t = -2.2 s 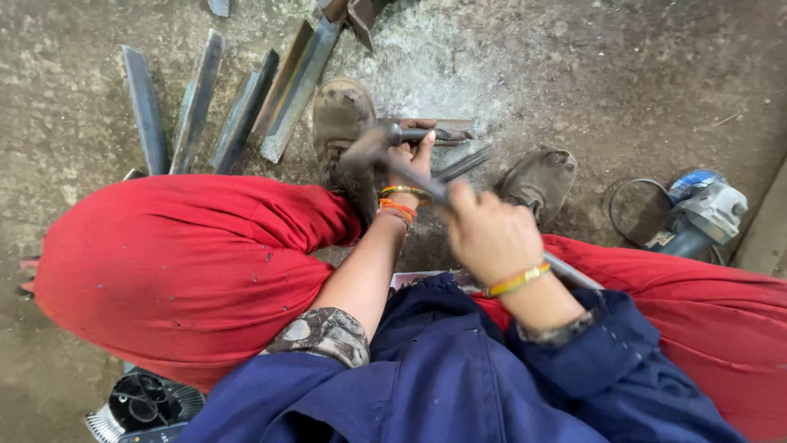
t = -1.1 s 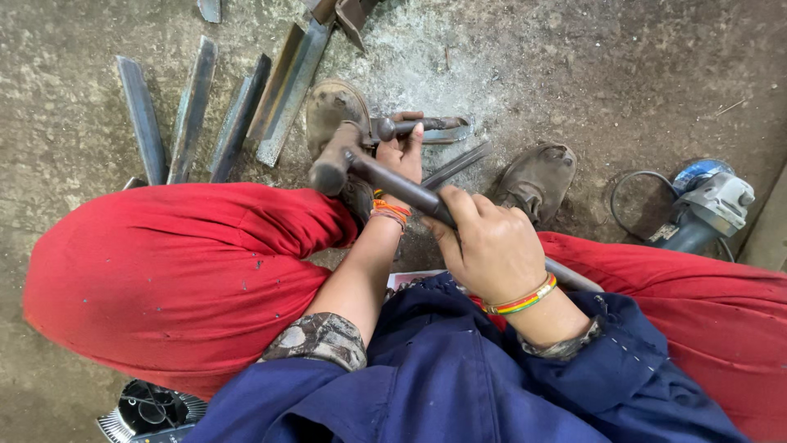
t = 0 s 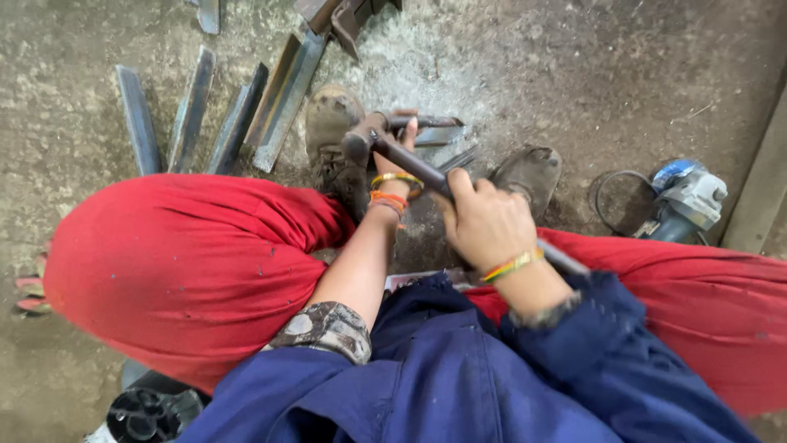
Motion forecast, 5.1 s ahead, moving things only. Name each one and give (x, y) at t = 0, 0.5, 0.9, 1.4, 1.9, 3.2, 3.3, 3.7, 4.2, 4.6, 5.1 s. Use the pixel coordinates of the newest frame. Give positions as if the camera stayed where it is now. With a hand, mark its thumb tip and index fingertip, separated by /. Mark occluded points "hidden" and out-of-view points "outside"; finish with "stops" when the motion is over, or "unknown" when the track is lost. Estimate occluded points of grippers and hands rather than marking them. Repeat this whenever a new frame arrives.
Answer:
steel hammer with metal handle: (424, 175) (411, 198) (415, 198) (500, 80) (510, 80) stops
long drill-bit chisel: (421, 122) (412, 121) (420, 119) (370, 114) (339, 131) (249, 67) (233, 69) (209, 82) (198, 97) (206, 110) (249, 131)
short steel angle iron: (437, 134) (437, 134) (437, 134) (437, 134) (437, 134) (383, 105) (380, 99) (377, 90) (377, 107) (373, 114) (393, 113)
left hand: (413, 123)/(407, 115) (411, 123)/(406, 115) (425, 122)/(423, 114) (362, 107)/(360, 103) (315, 117)/(320, 118) (240, 92)/(257, 87) (227, 98)/(243, 91) (212, 108)/(231, 102) (209, 117)/(230, 117) (222, 122)/(235, 118) (249, 134)/(267, 131)
right hand: (437, 197)/(456, 182) (431, 225)/(444, 189) (433, 223)/(446, 197) (506, 122)/(528, 121) (438, 155)/(442, 143) (450, 112)/(450, 77) (448, 102)/(450, 68) (413, 113)/(410, 94) (420, 90)/(428, 78) (399, 111)/(408, 101) (489, 111)/(491, 110)

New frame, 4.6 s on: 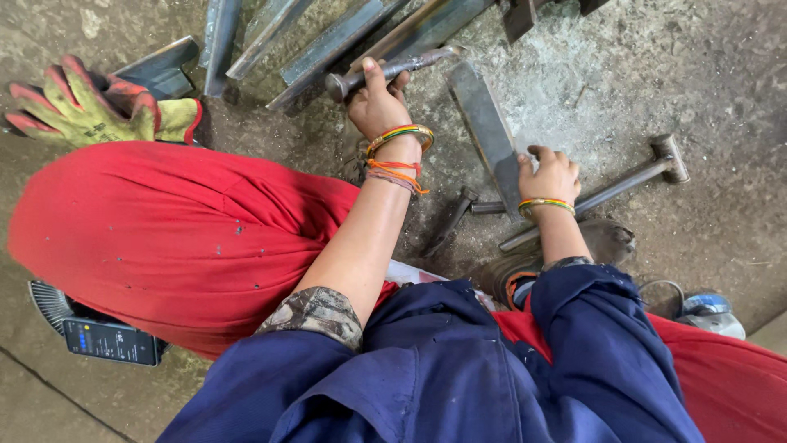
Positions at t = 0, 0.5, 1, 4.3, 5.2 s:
long drill-bit chisel: (393, 68) (400, 101) (389, 117) stops
short steel angle iron: (487, 135) (500, 143) (495, 143) (417, 109) (417, 109)
bluish steel angle iron: hidden hidden hidden (537, 72) (514, 166)
left hand: (366, 62)/(378, 64) (377, 85)/(391, 91) (438, 112)/(437, 125) (561, 64)/(556, 56) (484, 143)/(484, 142)
right hand: (521, 158)/(532, 152) (586, 205)/(587, 203) (532, 216)/(543, 214) (740, 385)/(785, 352) (760, 402)/outside

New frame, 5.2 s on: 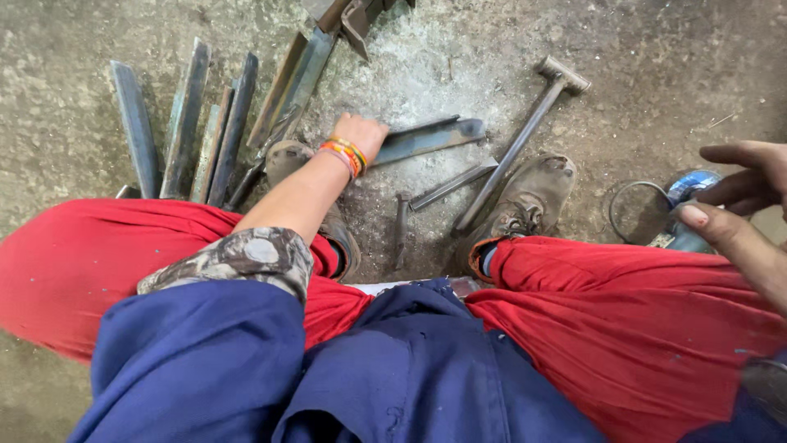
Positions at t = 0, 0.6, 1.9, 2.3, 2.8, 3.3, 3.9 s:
steel hammer with metal handle: (519, 141) (519, 141) (519, 141) (519, 141) (519, 141) (563, 107) (625, 206)
flat steel chisel: (453, 185) (453, 185) (453, 185) (453, 185) (453, 185) (473, 166) (516, 172)
short dark steel punch: (401, 230) (401, 230) (365, 167) (401, 186) (388, 170) stops
left hand: (375, 137)/(378, 136) (422, 190)/(409, 180) (369, 149)/(360, 156) (386, 171)/(364, 167) (442, 198)/(440, 187) (445, 194)/(436, 179) (465, 166)/(455, 167)
right hand: (689, 214)/(719, 159) (659, 216)/(694, 173) (470, 191)/(466, 165) (508, 174)/(526, 161) (505, 180)/(541, 159) (544, 128)/(539, 137) (537, 183)/(531, 199)

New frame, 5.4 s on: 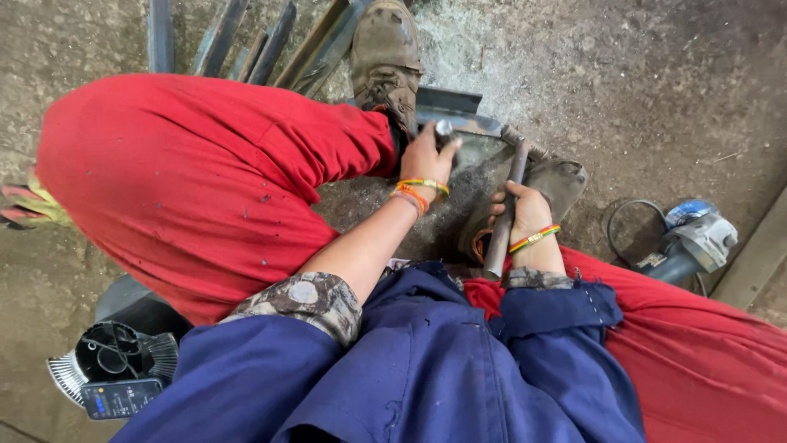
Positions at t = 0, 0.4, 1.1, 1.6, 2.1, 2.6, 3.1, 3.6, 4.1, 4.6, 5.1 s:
steel hammer with metal handle: (512, 191) (510, 190) (520, 184) (593, 154) (564, 168) (644, 176) (560, 174) (519, 170) (510, 154) (498, 176) (544, 152)
flat steel chisel: (441, 132) (462, 80) (478, 94) (499, 102) (490, 102) (497, 111) (500, 116) (494, 110) (482, 98) (464, 110) (462, 106)
left hand: (459, 139)/(443, 125) (469, 86)/(457, 72) (484, 105)/(485, 86) (495, 114)/(500, 91) (490, 115)/(492, 89) (491, 123)/(495, 102) (493, 127)/(498, 105) (494, 119)/(504, 97) (488, 112)/(497, 84) (479, 114)/(481, 86) (479, 116)/(476, 91)
right hand: (509, 181)/(503, 187) (499, 187)/(496, 192) (511, 180)/(505, 191) (544, 200)/(548, 208) (532, 204)/(532, 216) (564, 210)/(562, 214) (512, 205)/(527, 216) (504, 188)/(517, 202) (500, 181)/(507, 195) (503, 189)/(508, 210) (551, 184)/(533, 201)

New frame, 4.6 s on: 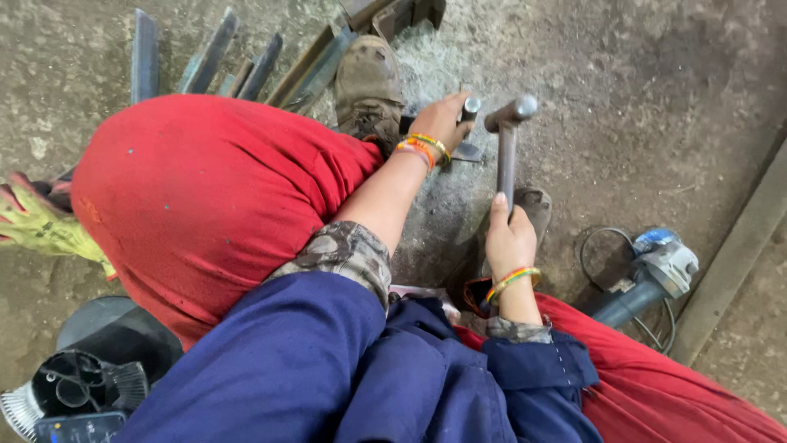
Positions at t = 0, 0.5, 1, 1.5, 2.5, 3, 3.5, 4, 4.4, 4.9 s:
steel hammer with metal handle: (507, 170) (569, 147) (584, 156) (606, 170) (564, 174) (529, 175) (553, 175) (553, 176) (560, 174) (524, 168)
right hand: (503, 188)/(506, 208) (554, 178)/(535, 196) (560, 180)/(543, 194) (564, 190)/(557, 189) (547, 194)/(532, 208) (506, 197)/(512, 203) (535, 196)/(524, 208) (537, 197)/(525, 213) (539, 199)/(529, 209) (511, 193)/(510, 211)

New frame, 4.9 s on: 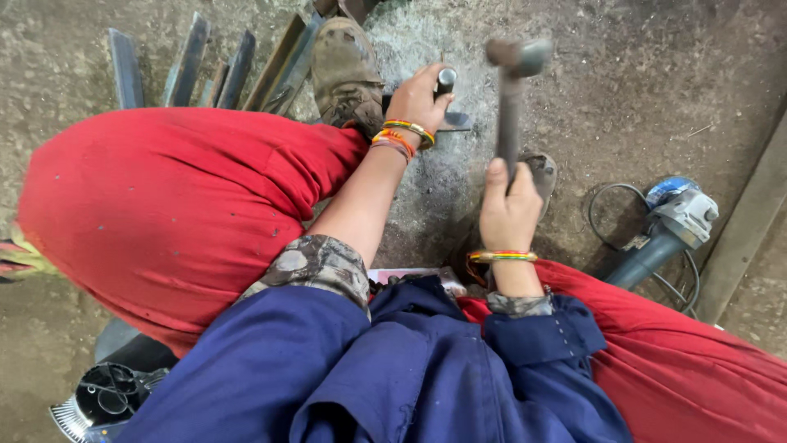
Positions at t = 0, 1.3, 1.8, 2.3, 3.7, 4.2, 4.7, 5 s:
steel hammer with metal handle: (508, 129) (536, 130) (480, 170) (474, 162) (448, 170) (447, 181) (468, 187) (471, 197)
flat steel chisel: (444, 82) (440, 104) (440, 98) (438, 103) (419, 119) (441, 122) hidden hidden
left hand: (453, 93)/(449, 65) (449, 112)/(452, 93) (444, 110)/(445, 82) (442, 112)/(446, 87) (432, 122)/(436, 98) (450, 132)/(453, 114) (454, 134)/(461, 113) (449, 127)/(442, 120)
right hand: (496, 162)/(500, 178) (514, 168)/(509, 182) (468, 194)/(483, 200) (469, 186)/(479, 194) (446, 195)/(460, 210) (445, 207)/(459, 214) (464, 211)/(479, 225) (467, 222)/(481, 225)

